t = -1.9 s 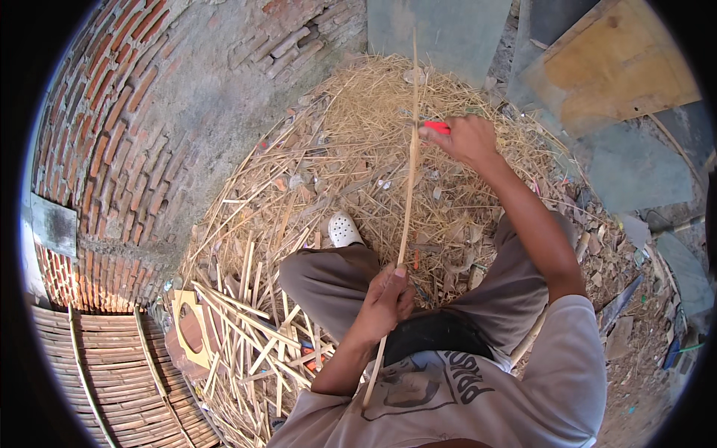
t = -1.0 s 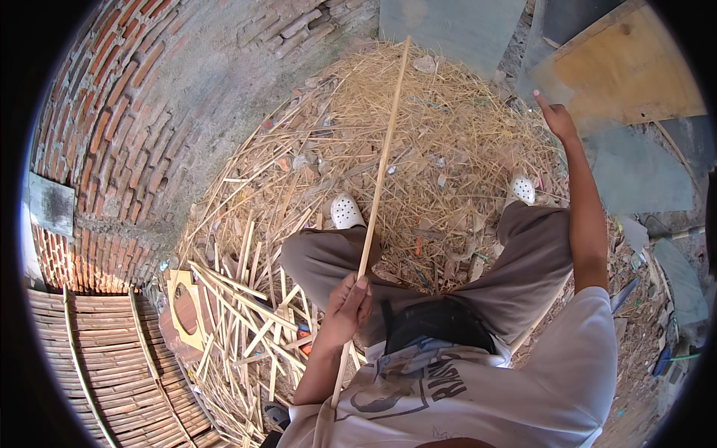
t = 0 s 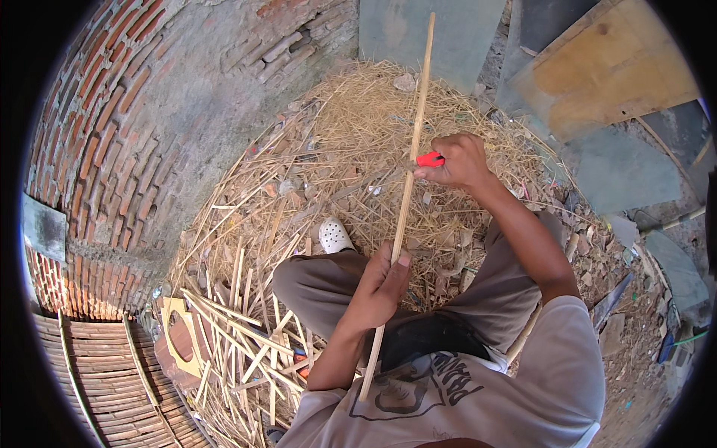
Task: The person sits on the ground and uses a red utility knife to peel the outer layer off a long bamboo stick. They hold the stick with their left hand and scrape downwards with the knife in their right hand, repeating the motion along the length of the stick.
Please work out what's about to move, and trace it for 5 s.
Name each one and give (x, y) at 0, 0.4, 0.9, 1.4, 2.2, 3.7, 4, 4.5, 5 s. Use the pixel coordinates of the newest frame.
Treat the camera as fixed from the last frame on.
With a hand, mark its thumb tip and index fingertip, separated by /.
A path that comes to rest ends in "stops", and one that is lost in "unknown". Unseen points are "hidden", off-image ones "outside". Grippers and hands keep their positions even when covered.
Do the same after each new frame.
long bamboo stick: (404, 207) (435, 243) (412, 189) (405, 197) (376, 184) (414, 164) (427, 168) (427, 174) (420, 187)
red utility knife: (431, 160) (435, 160) (440, 161) (440, 135) (481, 105) (469, 119) (454, 133) (458, 122) (481, 113)
left hand: (405, 257)/(407, 267) (409, 314)/(415, 320) (408, 245)/(410, 214) (402, 250)/(404, 222) (372, 258)/(381, 233) (403, 238)/(414, 215) (415, 240)/(426, 217) (412, 253)/(423, 231) (397, 260)/(412, 240)
right hand: (413, 173)/(440, 157) (502, 83)/(509, 112) (418, 178)/(447, 162) (421, 150)/(451, 137) (459, 97)/(475, 114) (450, 128)/(471, 129) (437, 149)/(463, 135) (444, 129)/(471, 127) (464, 110)/(484, 127)

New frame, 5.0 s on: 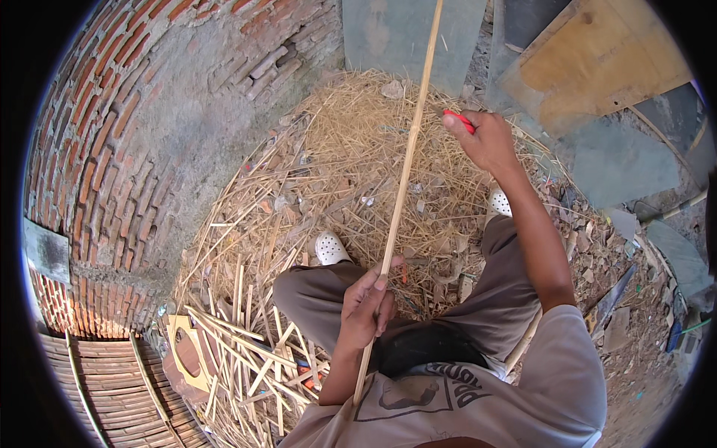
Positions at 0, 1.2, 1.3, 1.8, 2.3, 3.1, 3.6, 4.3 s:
long bamboo stick: (400, 204) (355, 230) (347, 203) (398, 186) (429, 218) (385, 196) (378, 203) (388, 222)
red utility knife: (462, 121) (514, 94) (488, 80) (427, 127) (494, 86) (410, 198) (406, 174) (419, 139)
left hand: (380, 278)/(396, 257) (350, 310)/(355, 286) (351, 255)/(356, 234) (392, 257)/(400, 231) (400, 298)/(410, 276) (379, 257)/(392, 233) (376, 264)/(388, 239) (388, 274)/(400, 252)
right hand: (442, 121)/(467, 135) (491, 63)/(505, 87) (475, 89)/(493, 111) (409, 142)/(437, 135) (476, 74)/(491, 103) (395, 219)/(421, 196) (389, 200)/(419, 179) (400, 156)/(428, 139)

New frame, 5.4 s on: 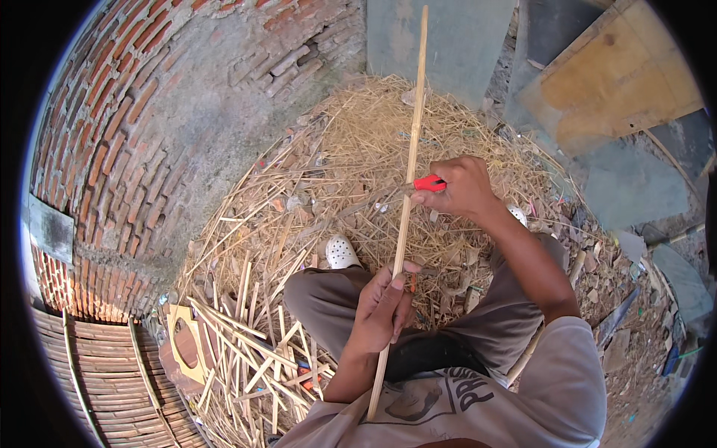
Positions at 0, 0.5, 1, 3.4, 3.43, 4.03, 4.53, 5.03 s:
long bamboo stick: (406, 213) (414, 229) (395, 229) (423, 242) (439, 255) (396, 221) stops
red utility knife: (430, 184) (446, 146) hidden (473, 119) (517, 110) (426, 201) (423, 208) (421, 213)
left hand: (396, 275)/(417, 270) (408, 278)/(424, 276) (379, 298)/(397, 294) (410, 313)/(418, 292) (406, 321)/(415, 300) (388, 279)/(404, 259) (390, 279)/(410, 263) (391, 292)/(404, 272)
right hand: (410, 202)/(440, 182) (429, 160)/(455, 146) (478, 108)/(494, 136) (456, 113)/(477, 135) (473, 104)/(488, 130) (405, 225)/(436, 203) (404, 223)/(434, 203) (400, 232)/(430, 210)

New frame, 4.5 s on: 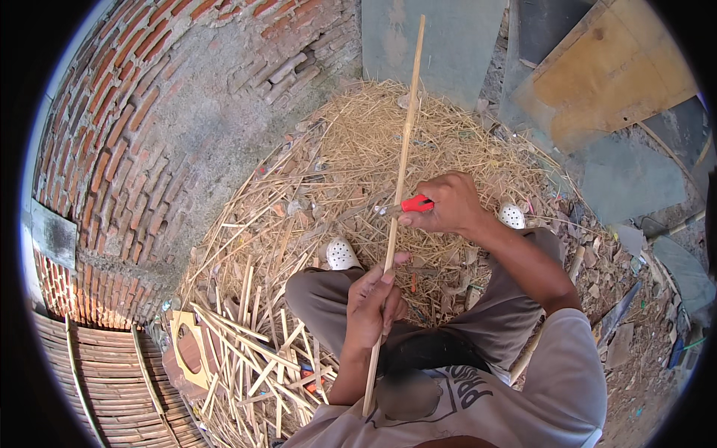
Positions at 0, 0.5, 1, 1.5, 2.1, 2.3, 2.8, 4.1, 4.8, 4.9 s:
long bamboo stick: (395, 215) (394, 219) (402, 223) (394, 219) (375, 231) (389, 217) (395, 215) (388, 219) (401, 222) (405, 222)
red utility knife: (418, 204) (416, 209) (429, 182) (423, 172) (416, 212) (413, 226) (424, 190) (412, 234) (428, 190) (435, 169)
left hand: (387, 272)/(406, 257) (388, 285)/(401, 265) (395, 301)/(403, 278) (393, 294)/(397, 270) (371, 304)/(386, 288) (382, 278)/(401, 264) (390, 278)/(410, 268) (377, 275)/(395, 291) (396, 291)/(404, 308) (400, 294)/(405, 311)
right hand: (400, 218)/(429, 199) (396, 227)/(425, 206) (409, 195)/(438, 184) (402, 191)/(432, 178) (458, 124)/(476, 148) (399, 237)/(426, 214) (401, 214)/(431, 195) (394, 252)/(427, 224) (407, 207)/(437, 190) (416, 184)/(445, 175)

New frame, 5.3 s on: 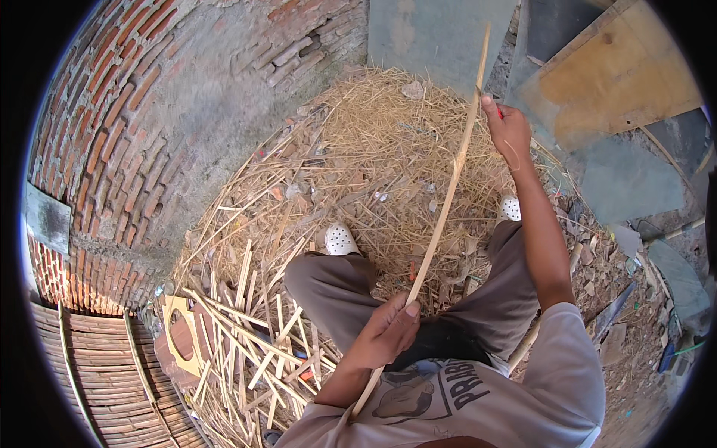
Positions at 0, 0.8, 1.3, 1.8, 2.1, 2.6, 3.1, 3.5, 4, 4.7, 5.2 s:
long bamboo stick: (443, 221) (393, 231) (410, 208) (421, 188) (433, 172) (434, 186) (411, 184) (406, 185) (421, 203) (416, 197) (416, 210)
red utility knife: (499, 112) (464, 134) (440, 150) (477, 120) (472, 121) (526, 99) (433, 186) (431, 174) (456, 141) (444, 174) (451, 140)
left hand: (414, 303)/(415, 321) (385, 297)/(392, 302) (406, 291)/(414, 290) (410, 247)/(416, 247) (421, 234)/(422, 232) (421, 241)/(433, 246) (408, 235)/(421, 237) (408, 241)/(418, 243) (414, 276)/(422, 272) (403, 274)/(417, 273) (401, 279)/(412, 276)
right hand: (480, 96)/(494, 120) (478, 116)/(491, 139) (435, 139)/(459, 144) (455, 118)/(455, 128) (447, 119)/(452, 132) (501, 97)/(504, 113) (419, 204)/(450, 186) (414, 195)/(446, 176) (437, 150)/(465, 146) (427, 183)/(452, 171) (432, 153)/(462, 143)

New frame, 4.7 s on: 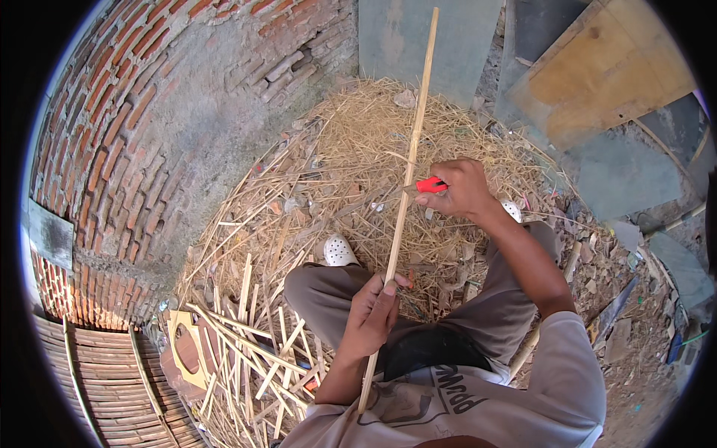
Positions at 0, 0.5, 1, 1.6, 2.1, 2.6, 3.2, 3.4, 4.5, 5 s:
long bamboo stick: (402, 209) (404, 222) (375, 209) (400, 204) (402, 212) (425, 220) (384, 204) (388, 202) (409, 228) (423, 193)
red utility knife: (431, 185) (438, 150) (465, 140) (416, 208) (433, 159) (428, 182) (421, 214) (412, 217) (481, 115) (472, 123)
left hand: (392, 284)/(406, 283) (392, 289)/(402, 286) (368, 283)/(380, 273) (394, 267)/(396, 245) (392, 286)/(396, 263) (388, 309)/(395, 288) (376, 277)/(394, 262) (383, 271)/(398, 257) (382, 322)/(394, 305) (392, 274)/(406, 272)
right hand: (414, 195)/(440, 181) (420, 164)/(449, 152) (445, 132)/(462, 152) (400, 215)/(430, 196) (413, 178)/(441, 166) (464, 111)/(485, 130) (404, 235)/(432, 207) (397, 236)/(428, 208) (455, 112)/(474, 133) (454, 111)/(459, 127)

